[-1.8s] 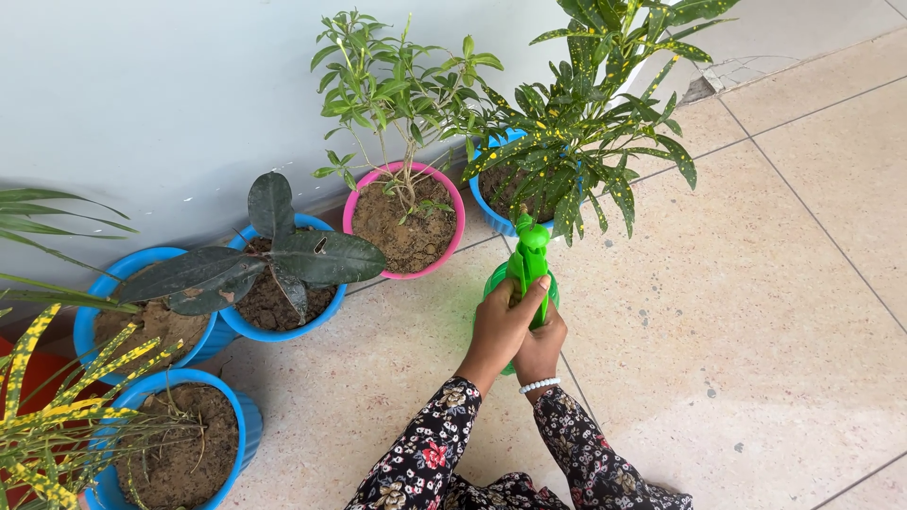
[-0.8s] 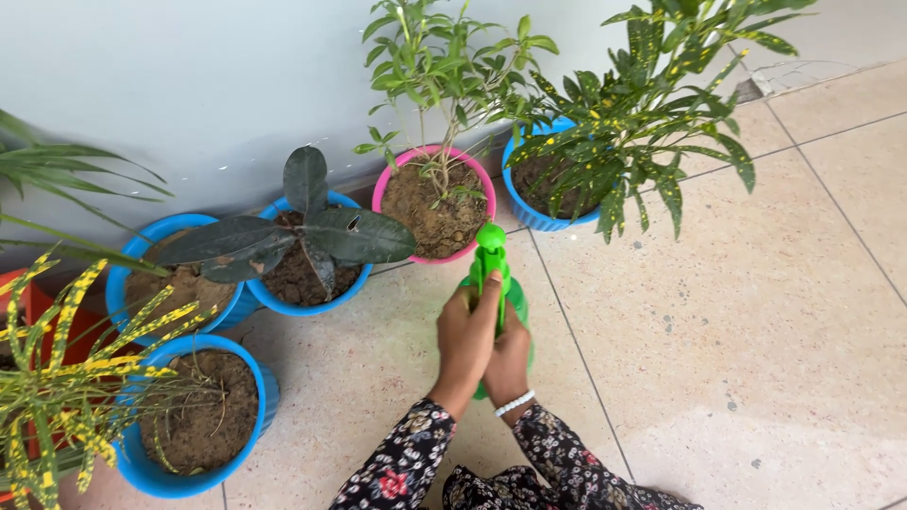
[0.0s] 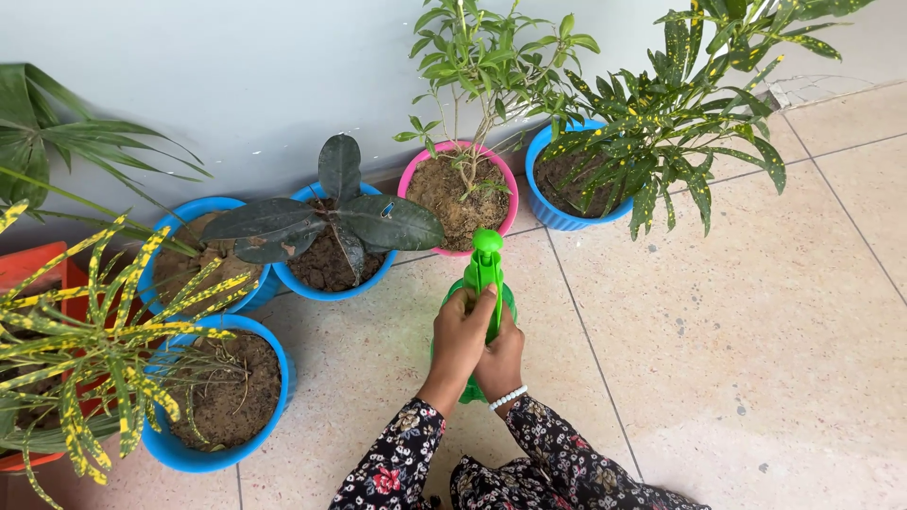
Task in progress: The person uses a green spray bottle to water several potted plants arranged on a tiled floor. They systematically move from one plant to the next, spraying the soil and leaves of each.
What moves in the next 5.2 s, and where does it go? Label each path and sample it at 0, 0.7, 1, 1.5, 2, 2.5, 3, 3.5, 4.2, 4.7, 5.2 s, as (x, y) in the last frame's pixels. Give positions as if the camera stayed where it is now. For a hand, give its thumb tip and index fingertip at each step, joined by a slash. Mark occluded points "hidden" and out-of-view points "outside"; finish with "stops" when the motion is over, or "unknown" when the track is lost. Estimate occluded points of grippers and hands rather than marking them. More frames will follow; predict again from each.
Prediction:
left hand: (491, 287)/(492, 307) (478, 288)/(488, 300) (474, 287)/(486, 304) (474, 291)/(486, 304) (480, 292)/(485, 310) (476, 292)/(486, 308) (472, 298)/(480, 310) (472, 302)/(481, 310) stops
right hand: (463, 322)/(481, 297) (462, 331)/(482, 300) (461, 331)/(481, 300) (461, 332)/(479, 308) (464, 336)/(483, 304) (464, 335)/(485, 304) (452, 337)/(476, 311) stops

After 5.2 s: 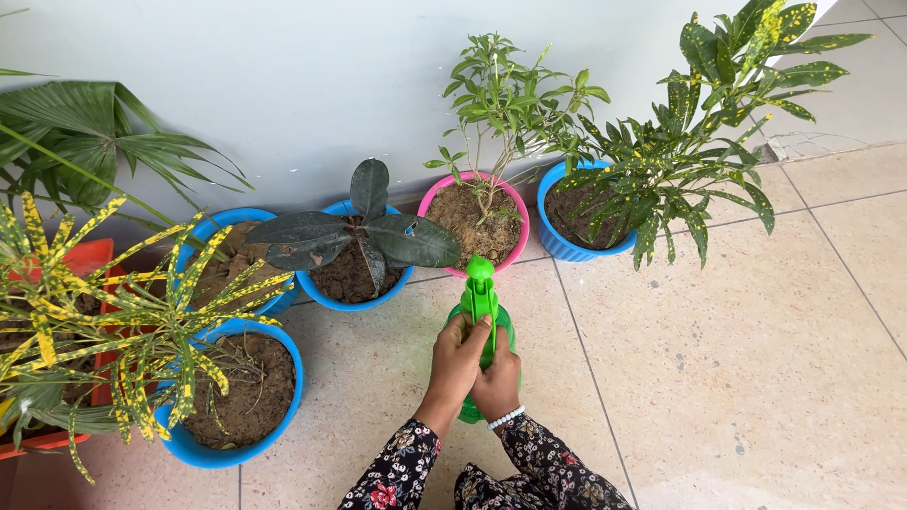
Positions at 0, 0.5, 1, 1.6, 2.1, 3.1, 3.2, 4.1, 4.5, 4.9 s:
green spray bottle: (482, 326) (482, 327) (481, 326) (480, 327) (480, 327) (480, 329) (479, 331) (453, 380) (427, 374) (426, 369)
left hand: (487, 317)/(493, 327) (490, 319)/(493, 332) (490, 319)/(492, 332) (488, 318)/(492, 329) (486, 316)/(491, 328) (481, 316)/(487, 333) (480, 316)/(487, 332) (442, 354)/(454, 366) (426, 362)/(433, 377) (428, 355)/(435, 374)
right hand: (465, 352)/(486, 324) (468, 351)/(487, 326) (465, 351)/(487, 325) (468, 351)/(486, 329) (469, 356)/(485, 330) (458, 356)/(481, 337) (460, 357)/(479, 339) (431, 401)/(443, 372) (418, 403)/(431, 369) (420, 398)/(431, 363)

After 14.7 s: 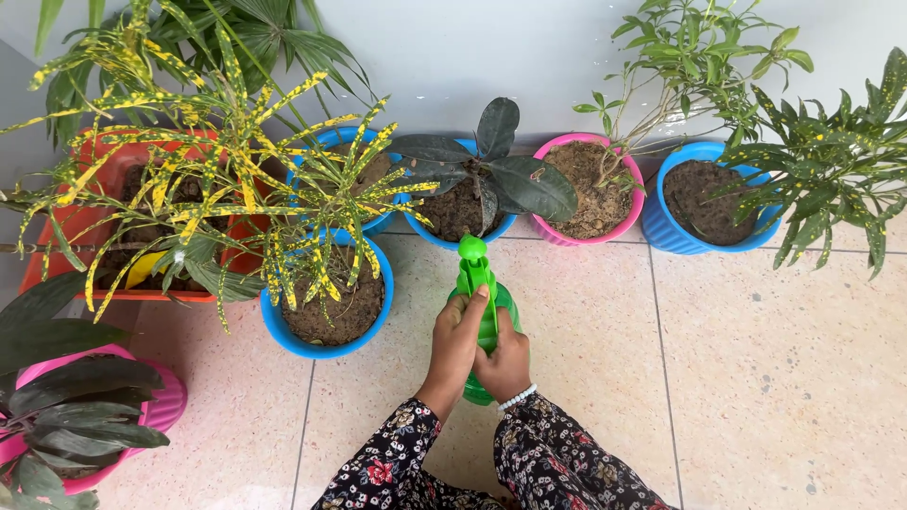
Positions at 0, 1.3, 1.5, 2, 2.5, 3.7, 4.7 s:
green spray bottle: (479, 310) (446, 289) (428, 280) (421, 270) (420, 272) (424, 276) (424, 282)
left hand: (480, 293)/(492, 300) (443, 281)/(458, 289) (416, 259)/(430, 275) (423, 253)/(421, 246) (425, 253)/(429, 259) (420, 254)/(428, 258) (461, 337)/(402, 280)
right hand: (470, 338)/(489, 310) (438, 325)/(455, 294) (415, 307)/(427, 277) (416, 283)/(417, 259) (417, 287)/(418, 263) (425, 296)/(416, 271) (432, 262)/(422, 287)

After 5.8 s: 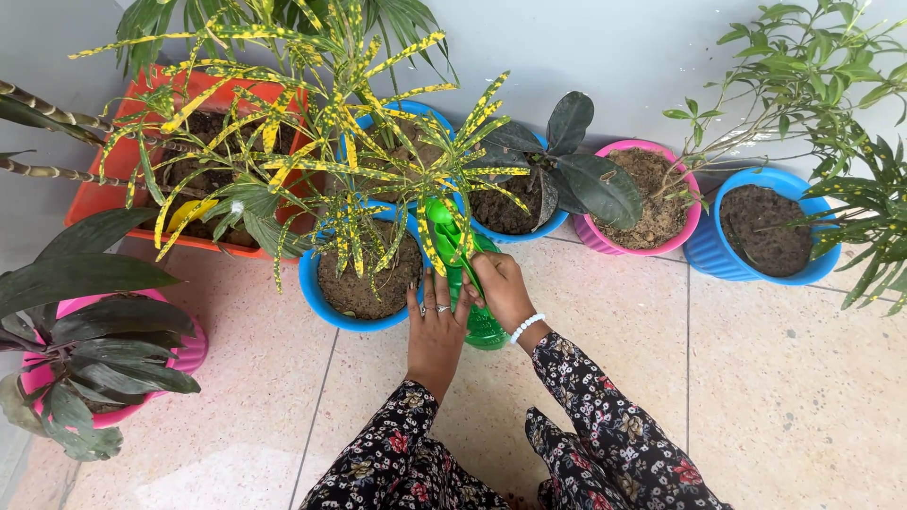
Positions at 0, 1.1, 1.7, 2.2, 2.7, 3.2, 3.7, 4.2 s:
green spray bottle: (465, 271) (463, 273) (463, 272) (463, 272) (461, 272) (460, 274) (465, 280) (447, 311)
right hand: (475, 253)/(467, 282) (471, 255)/(467, 287) (472, 258)/(467, 290) (471, 257)/(467, 291) (468, 258)/(466, 292) (468, 259)/(467, 296) (470, 264)/(471, 298) (462, 284)/(457, 318)

